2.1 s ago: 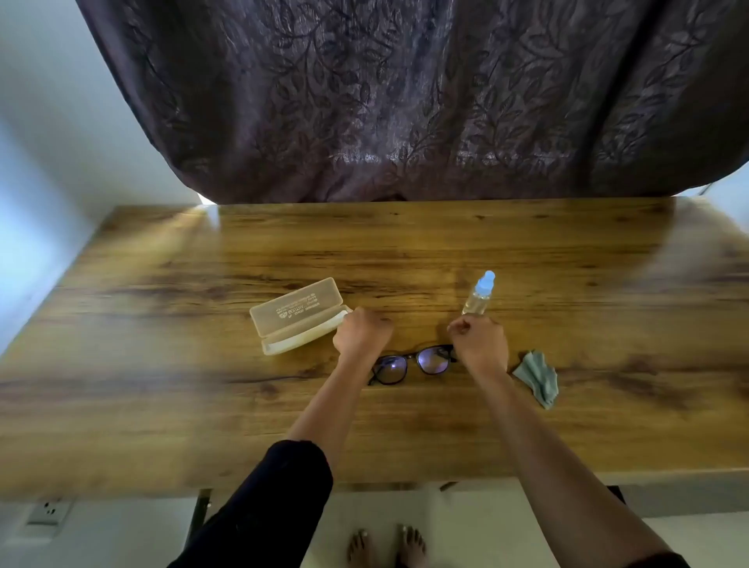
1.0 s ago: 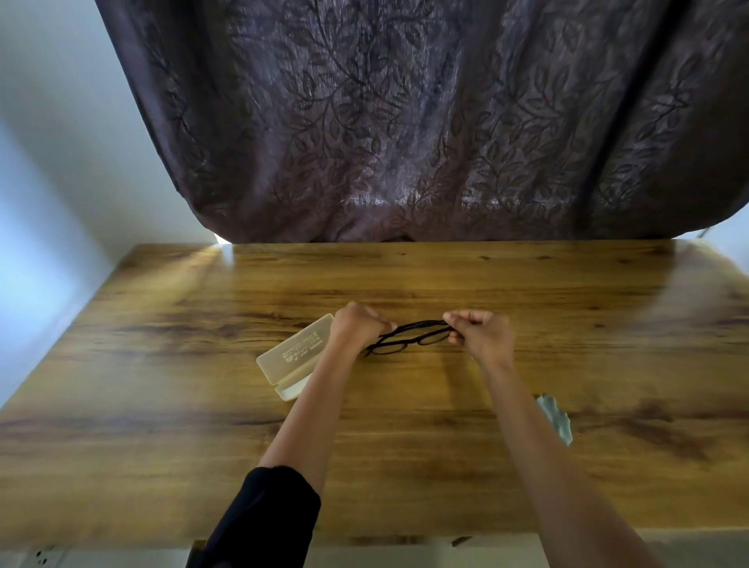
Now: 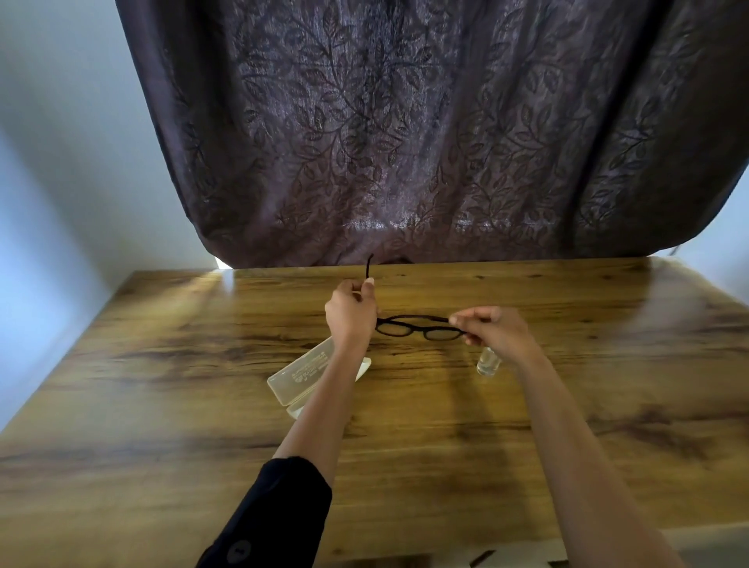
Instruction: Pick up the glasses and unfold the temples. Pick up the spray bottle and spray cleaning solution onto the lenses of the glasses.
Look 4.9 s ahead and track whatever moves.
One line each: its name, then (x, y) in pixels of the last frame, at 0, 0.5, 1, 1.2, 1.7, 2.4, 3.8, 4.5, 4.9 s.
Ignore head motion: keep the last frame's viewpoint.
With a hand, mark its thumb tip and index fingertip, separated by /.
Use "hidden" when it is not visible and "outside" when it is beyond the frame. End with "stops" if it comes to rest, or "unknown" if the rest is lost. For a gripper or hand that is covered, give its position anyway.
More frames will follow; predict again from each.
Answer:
black-framed glasses: (419, 328) (419, 329) (432, 318) (437, 315) (447, 309) (450, 295) (473, 290) (462, 288) (461, 287)
small clear spray bottle with blue top: (489, 358) (489, 358) (489, 358) (489, 358) (489, 358) (489, 358) (497, 300) (467, 312) (466, 307)
left hand: (366, 275)/(369, 288) (367, 280)/(368, 292) (379, 294)/(385, 301) (390, 297)/(394, 311) (403, 298)/(401, 317) (407, 294)/(416, 316) (425, 288)/(437, 313) (422, 284)/(429, 310) (423, 284)/(430, 307)
right hand: (449, 318)/(449, 317) (455, 303)/(456, 310) (472, 290)/(479, 286) (474, 291)/(481, 291) (486, 285)/(485, 289) (497, 335)/(517, 305) (475, 307)/(502, 256) (463, 321)/(459, 280) (459, 323)/(458, 277)

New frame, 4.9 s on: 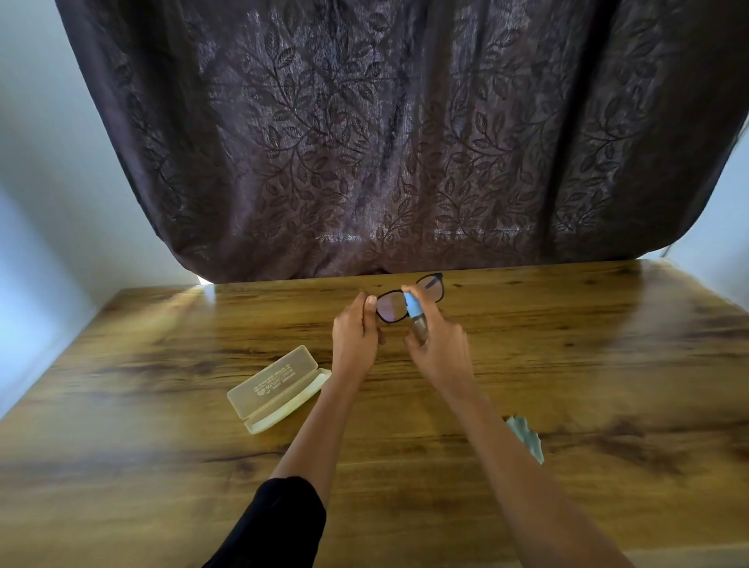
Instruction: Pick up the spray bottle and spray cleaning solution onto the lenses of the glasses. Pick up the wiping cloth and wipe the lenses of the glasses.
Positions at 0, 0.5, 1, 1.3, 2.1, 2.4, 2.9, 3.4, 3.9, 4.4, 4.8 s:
black-framed glasses: (404, 296) (409, 294) (414, 296) (414, 295) (412, 306) (410, 308) (408, 312) (411, 317) (413, 338) (403, 353) (394, 356)
small clear spray bottle with blue top: (417, 316) (456, 294) (462, 300) (462, 299) (475, 338) (471, 348) (470, 354) stops
grey-green wiping cloth: (527, 438) (527, 438) (527, 438) (527, 438) (527, 438) (527, 438) (527, 438) (527, 438) (499, 441) (474, 444) (451, 442)
left hand: (369, 294)/(378, 318) (364, 295)/(375, 319) (367, 297)/(375, 322) (367, 297)/(377, 322) (371, 308)/(381, 330) (369, 310)/(380, 330) (368, 313)/(377, 334) (370, 317)/(380, 340) (371, 335)/(379, 360) (360, 349)/(366, 375) (350, 350)/(356, 377)
right hand: (410, 333)/(406, 286) (444, 302)/(465, 251) (454, 312)/(458, 270) (453, 313)/(456, 269) (466, 337)/(482, 323) (467, 346)/(485, 329) (470, 357)/(483, 337) (469, 367)/(492, 338) (507, 410)/(516, 397) (502, 438)/(507, 424) (501, 432)/(493, 415)

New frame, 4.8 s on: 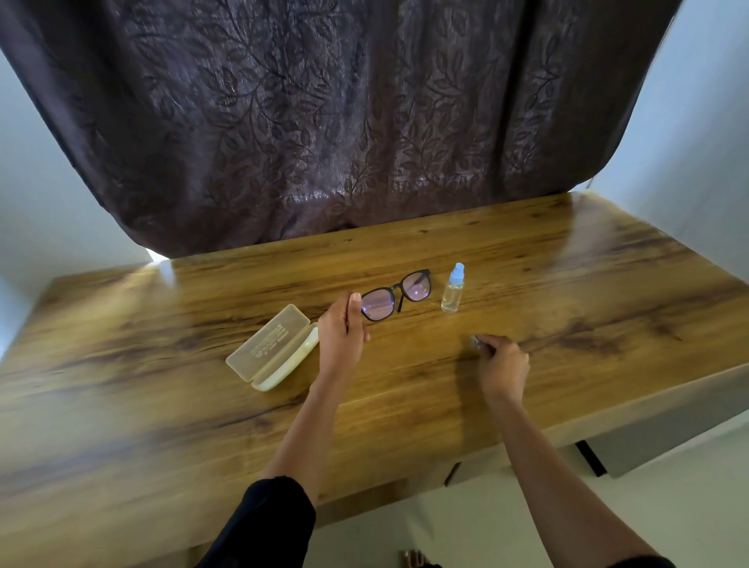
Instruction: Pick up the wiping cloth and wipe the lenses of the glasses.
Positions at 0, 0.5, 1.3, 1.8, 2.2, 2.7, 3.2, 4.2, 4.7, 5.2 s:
black-framed glasses: (397, 292) (399, 275) (389, 278) (390, 275) (391, 273) (381, 273) (383, 268) (387, 262) (382, 270) (382, 268)
grey-green wiping cloth: (477, 342) (312, 273) (312, 291) (290, 308) (309, 303) (323, 269) (341, 257) (323, 280) (327, 270) (328, 269)
left hand: (354, 293)/(364, 317) (345, 284)/(356, 307) (347, 281)/(355, 308) (342, 279)/(357, 302) (341, 277)/(356, 302) (346, 276)/(358, 301) (342, 271)/(353, 297) stops
right hand: (488, 345)/(479, 333) (365, 296)/(363, 288) (378, 288)/(379, 282) (357, 293)/(355, 283) (354, 295)/(352, 285) (377, 279)/(375, 269) (383, 272)/(382, 264) (356, 286)/(353, 278) (375, 280)/(372, 272) (380, 275)/(379, 267)

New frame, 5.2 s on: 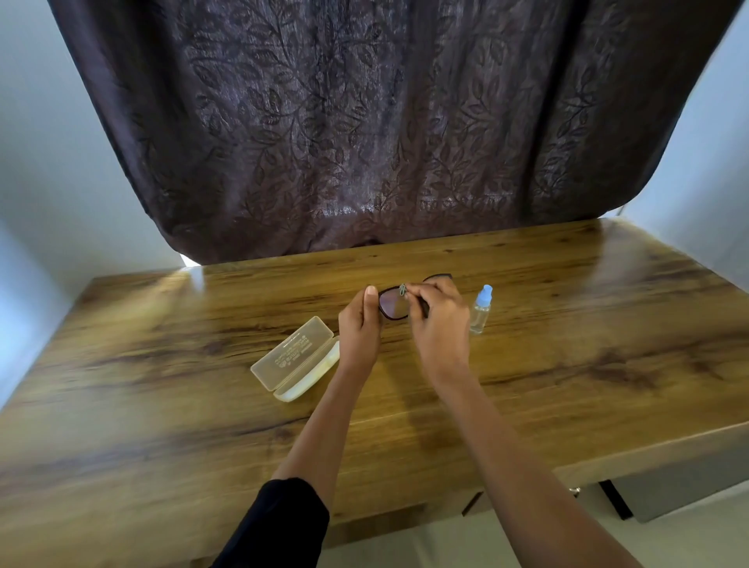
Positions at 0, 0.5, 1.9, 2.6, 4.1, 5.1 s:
black-framed glasses: (412, 287) (423, 285) (414, 268) stops
grey-green wiping cloth: (405, 292) (386, 305) (448, 257) (435, 255) (447, 257) (427, 255)
left hand: (371, 287)/(382, 314) (367, 286)/(381, 312) (368, 263)/(378, 284) stops
right hand: (410, 293)/(409, 286) (387, 300)/(386, 292) (449, 260)/(446, 250) (432, 260)/(430, 250) (442, 260)/(439, 252) (426, 260)/(423, 251)

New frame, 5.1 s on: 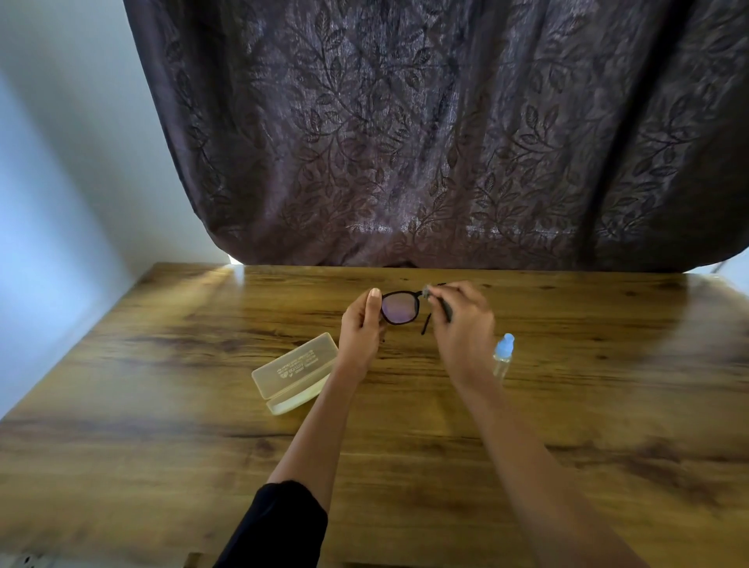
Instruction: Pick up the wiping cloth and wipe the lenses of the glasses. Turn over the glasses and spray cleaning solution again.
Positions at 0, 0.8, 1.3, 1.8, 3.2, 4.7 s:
black-framed glasses: (419, 297) (417, 295) (412, 298) (418, 298) (362, 280) (400, 302)
grey-green wiping cloth: (428, 294) (428, 295) (422, 299) (448, 294) (462, 404) (462, 404)
left hand: (377, 290)/(382, 314) (372, 288)/(379, 310) (367, 289)/(374, 312) (372, 289)/(376, 315) (315, 284)/(319, 313) (387, 294)/(387, 280)
right hand: (435, 297)/(433, 287) (434, 297)/(432, 288) (428, 303)/(427, 295) (451, 291)/(452, 281) (461, 315)/(474, 286) (451, 272)/(446, 262)

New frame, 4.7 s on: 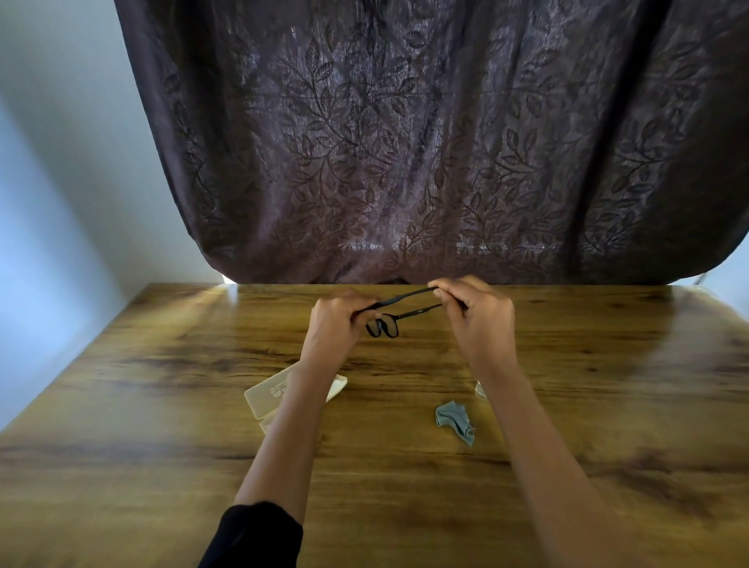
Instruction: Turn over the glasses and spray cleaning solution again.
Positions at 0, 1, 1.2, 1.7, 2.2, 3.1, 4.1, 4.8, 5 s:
black-framed glasses: (390, 319) (398, 306) (402, 314) (407, 308) (417, 307) stops
small clear spray bottle with blue top: (480, 389) (480, 389) (496, 367) (506, 339) (473, 319) (423, 331) (418, 330) (461, 327) (462, 327)
right hand: (439, 289)/(433, 279) (495, 370)/(500, 342) (486, 377)/(500, 349) (481, 344)/(495, 334) (443, 328)/(460, 283) (405, 338)/(409, 295) (409, 342)/(405, 298) (446, 336)/(448, 292) (447, 336)/(449, 288)

